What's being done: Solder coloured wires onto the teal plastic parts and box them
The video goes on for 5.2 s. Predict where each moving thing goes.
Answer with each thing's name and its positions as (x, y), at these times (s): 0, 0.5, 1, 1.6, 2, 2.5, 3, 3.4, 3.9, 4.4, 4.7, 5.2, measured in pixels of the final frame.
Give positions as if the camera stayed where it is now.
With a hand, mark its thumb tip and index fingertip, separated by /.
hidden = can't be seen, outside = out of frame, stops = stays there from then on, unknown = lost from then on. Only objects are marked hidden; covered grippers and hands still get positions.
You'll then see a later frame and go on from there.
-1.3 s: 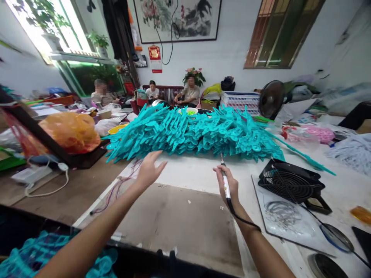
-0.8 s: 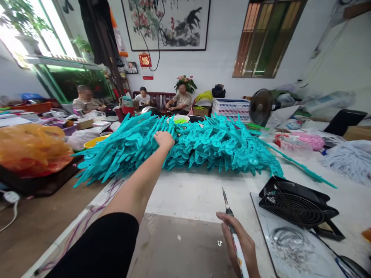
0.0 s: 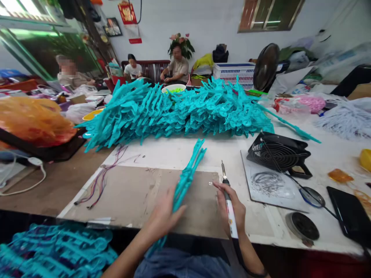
white soldering iron: (231, 212) (210, 204) (211, 184) (211, 184) (211, 185) (211, 186) (217, 181) (206, 172) (153, 145) (186, 164) (189, 173) (186, 165)
teal plastic bow-shaped part: (185, 176) (175, 171) (175, 167) stops
teal plastic bow-shaped part: (189, 182) (209, 186) (215, 170) (215, 186) stops
red and blue wire bundle: hidden hidden (100, 161) (98, 158) (85, 123) (107, 116) (98, 115) (103, 121) (111, 119) (151, 168) (160, 173) (171, 165)
left hand: (179, 206)/(177, 183) (173, 194)/(173, 180) (95, 175)/(91, 175) (82, 169)/(83, 174) (60, 108)/(61, 104) (74, 86)/(76, 77) (81, 89)/(79, 76) (75, 86)/(76, 82) (79, 93)/(84, 80) (140, 171)/(155, 160) (149, 172)/(159, 169) (171, 173)/(170, 176)
right hand: (220, 191)/(218, 183) (201, 191)/(205, 180) (200, 176)/(207, 168) (200, 176)/(208, 168) (200, 176)/(208, 168) (201, 177)/(207, 168) (205, 167)/(210, 156) (193, 157)/(197, 147) (134, 147)/(144, 132) (166, 161)/(171, 150) (172, 169)/(171, 160) (176, 162)/(173, 156)

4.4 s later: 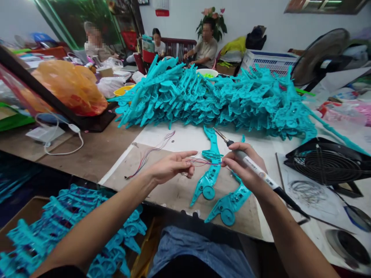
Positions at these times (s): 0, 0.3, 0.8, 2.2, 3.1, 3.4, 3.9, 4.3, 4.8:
white soldering iron: (253, 166) (246, 175) (227, 163) (247, 205) (248, 205) (249, 204) (251, 202) (252, 200) (245, 201)
red and blue wire bundle: (203, 161) (210, 168) (209, 159) (213, 155) stops
left hand: (194, 163)/(200, 152) (201, 165)/(207, 163) (208, 167)/(206, 169) (207, 174)/(203, 176) (207, 174)/(202, 177) (208, 174)/(202, 177) (208, 174)/(203, 177) (208, 175)/(204, 177) (210, 172)/(204, 176)
right hand: (225, 158)/(230, 147) (222, 166)/(222, 157) (215, 158)/(213, 151) (227, 190)/(225, 182) (227, 188)/(223, 185) (229, 188)/(224, 184) (232, 187)/(228, 183) (233, 183)/(229, 179) (226, 185)/(222, 176)

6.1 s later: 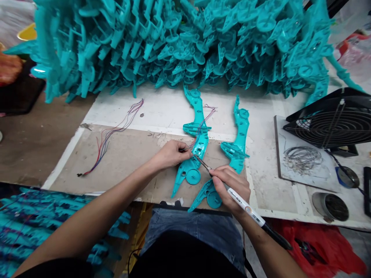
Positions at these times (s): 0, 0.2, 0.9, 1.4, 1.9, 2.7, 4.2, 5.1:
white soldering iron: (239, 200) (240, 201) (240, 202) (245, 201) (247, 183) (230, 167) (343, 240) (220, 185)
red and blue wire bundle: (202, 126) (202, 125) (201, 126) (201, 125) (201, 126) (206, 127) (209, 130) (207, 129)
small round dark tin: (331, 207) (331, 207) (331, 207) (331, 207) (331, 207) (331, 207) (329, 208) (212, 163)
left hand: (192, 155)/(186, 158) (192, 154)/(187, 158) (193, 154)/(185, 158) (193, 154)/(186, 158) (192, 154)/(187, 158) (195, 154)/(190, 158) (200, 153)/(194, 153) (199, 155)/(196, 157)
right hand: (214, 178)/(208, 172) (214, 178)/(208, 173) (215, 179)/(209, 173) (219, 176)/(213, 170) (226, 158)/(222, 148) (210, 150)/(209, 136) (299, 202)/(363, 210) (208, 170)/(219, 150)

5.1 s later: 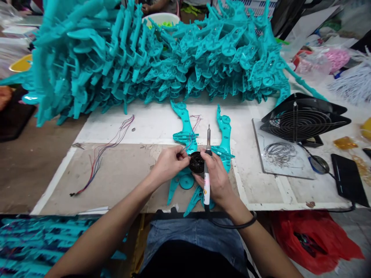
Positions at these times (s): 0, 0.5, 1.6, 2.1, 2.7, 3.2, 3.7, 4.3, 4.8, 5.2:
white soldering iron: (207, 181) (266, 194) (227, 197) (208, 168) (204, 161) (228, 190) (224, 189) (236, 193) (260, 186) (274, 206)
small round dark tin: (197, 163) (253, 176) (249, 173) stops
left hand: (188, 158)/(185, 161) (183, 158)/(180, 161) (182, 160)/(180, 162) (182, 160)/(180, 162) (186, 151)/(184, 153) stops
right hand: (197, 171)/(201, 151) (244, 181)/(270, 167) (206, 177)/(200, 175) (194, 156)/(192, 146) (192, 150)/(190, 138) (208, 170)/(204, 166) (205, 171)/(200, 167) (219, 173)/(217, 162) (242, 171)/(251, 158) (261, 179)/(261, 165)

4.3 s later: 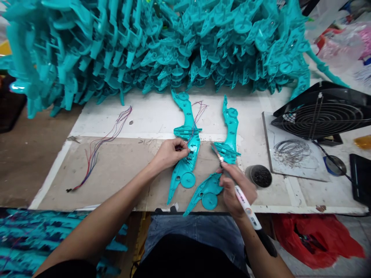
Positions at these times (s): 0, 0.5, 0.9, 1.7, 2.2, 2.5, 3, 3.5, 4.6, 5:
white soldering iron: (243, 201) (270, 190) (288, 218) (212, 169) (240, 182) (305, 212) (255, 202) (236, 192) (252, 180) (243, 169)
small round dark tin: (260, 176) (258, 175) (260, 178) (205, 154) (230, 162) (290, 190) (300, 191) stops
left hand: (190, 150)/(186, 152) (190, 150)/(188, 152) (192, 150)/(187, 151) (192, 148)/(191, 150) (190, 148)/(190, 150) (190, 149)/(187, 150) (190, 150)/(187, 151) (190, 150)/(188, 152) (188, 151)/(188, 153) (171, 149)/(168, 139)
right hand: (225, 176)/(223, 163) (250, 172)/(261, 158) (273, 185)/(275, 169) (203, 160)/(206, 140) (223, 169)/(239, 149) (278, 189)/(317, 183) (227, 174)/(223, 171) (213, 169)/(208, 167) (234, 159)/(234, 149) (226, 155)/(230, 142)

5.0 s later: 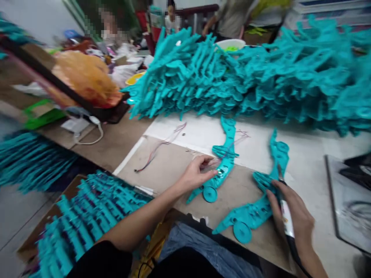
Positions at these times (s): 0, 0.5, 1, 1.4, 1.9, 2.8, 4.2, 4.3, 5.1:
white soldering iron: (286, 215) (287, 215) (294, 220) (333, 210) (308, 209) (290, 259) outside outside (300, 258)
red and blue wire bundle: (226, 152) (215, 163) stops
red and blue wire bundle: (158, 146) (161, 142) (174, 121) (264, 151) (270, 186) (276, 192) (271, 191) (270, 190) (275, 197)
left hand: (211, 168)/(209, 159) (149, 156)/(145, 158) (166, 121)/(165, 123) (249, 145)/(249, 134) (267, 204)/(254, 203) (260, 222)/(254, 223) (260, 224)/(255, 225) stops
right hand: (266, 192)/(272, 180) (269, 191)/(276, 178) (268, 184)/(278, 173) (265, 188)/(278, 147) (285, 184)/(281, 171) (269, 227)/(270, 211) outside outside (269, 224)/(277, 208)

